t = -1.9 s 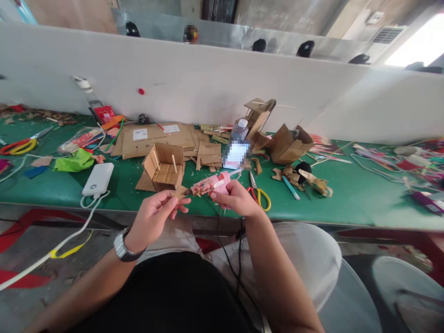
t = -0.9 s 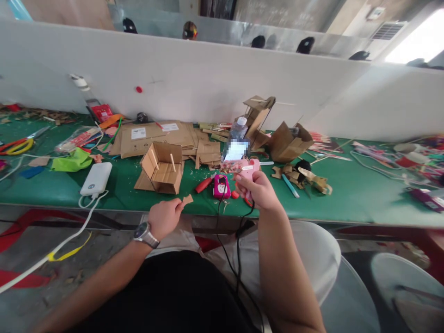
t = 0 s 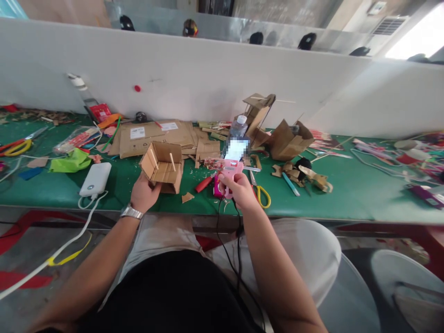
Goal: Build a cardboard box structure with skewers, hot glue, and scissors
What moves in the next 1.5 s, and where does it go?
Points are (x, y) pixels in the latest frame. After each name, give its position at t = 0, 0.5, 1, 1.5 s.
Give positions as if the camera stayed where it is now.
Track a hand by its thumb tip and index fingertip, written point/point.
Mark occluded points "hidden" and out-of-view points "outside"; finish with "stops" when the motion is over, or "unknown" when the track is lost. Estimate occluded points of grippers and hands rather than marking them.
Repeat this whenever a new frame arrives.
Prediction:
left hand: (159, 181)/(155, 176) (156, 181)/(153, 181) (167, 186)/(148, 170) (168, 187)/(167, 175)
right hand: (215, 174)/(223, 188) (213, 177)/(216, 185) (221, 189)/(213, 171) (220, 188)/(213, 172)

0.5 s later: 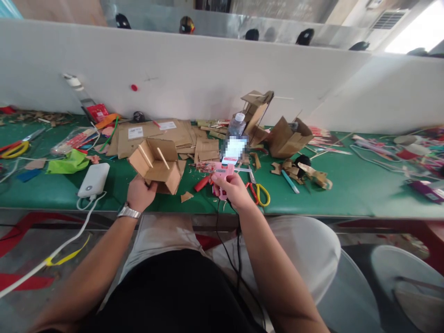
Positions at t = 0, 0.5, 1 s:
cardboard box with two skewers: (154, 161) (167, 167) (167, 166)
left hand: (154, 181)/(151, 181) (165, 185)/(146, 170) (166, 186)/(165, 175)
right hand: (210, 175)/(214, 184) (219, 188)/(211, 170) (218, 187)/(210, 171)

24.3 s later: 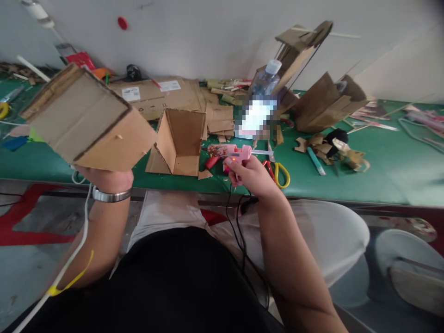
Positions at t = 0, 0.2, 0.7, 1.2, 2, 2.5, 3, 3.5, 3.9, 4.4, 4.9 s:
cardboard box with two skewers: (89, 120) (99, 132) (132, 146) (131, 145) (131, 140) stops
left hand: (119, 131)/(107, 120) (94, 144)/(86, 145) (114, 148)/(107, 147) unknown
right hand: (221, 158)/(230, 171) (216, 163)/(228, 176) (215, 163)/(226, 174) (217, 162)/(228, 176) (223, 162)/(232, 175) (232, 178)/(235, 178) (236, 185)/(233, 177) (237, 185)/(235, 178) (235, 181)/(233, 172) (232, 178)/(229, 169) (229, 178)/(231, 172)

